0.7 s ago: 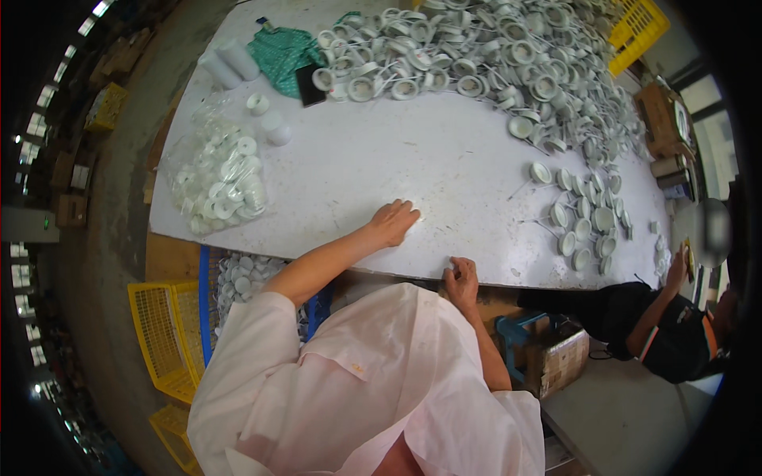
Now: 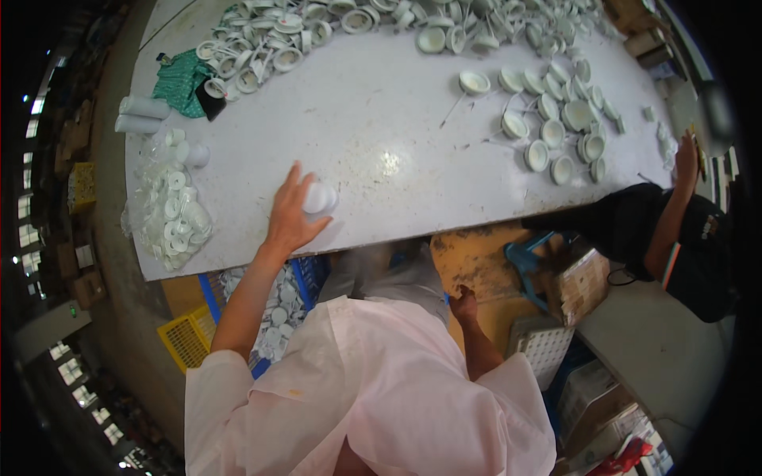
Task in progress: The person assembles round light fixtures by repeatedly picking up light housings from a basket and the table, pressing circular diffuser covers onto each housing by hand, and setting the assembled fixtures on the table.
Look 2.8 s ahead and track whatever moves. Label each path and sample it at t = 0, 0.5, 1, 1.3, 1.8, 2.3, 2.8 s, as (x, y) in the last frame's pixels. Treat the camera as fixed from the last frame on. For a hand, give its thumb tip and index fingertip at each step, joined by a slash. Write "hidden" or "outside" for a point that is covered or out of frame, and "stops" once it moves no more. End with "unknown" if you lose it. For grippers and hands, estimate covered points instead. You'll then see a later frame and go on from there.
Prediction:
blue plastic stool: hidden (425, 312) (425, 295) (440, 285) (381, 267) (381, 267) hidden
left hand: (324, 218)/(312, 175) (268, 235)/(260, 216) (260, 242)/(254, 223) (272, 241)/(268, 221) (271, 233)/(265, 220) (273, 222)/(270, 213) (268, 222)/(263, 214)
right hand: (451, 295)/(463, 284) (428, 340)/(447, 347) (425, 321)/(433, 326) (430, 313)/(435, 311) (439, 317)/(440, 309) (468, 296)/(473, 289) (407, 265)/(405, 256)

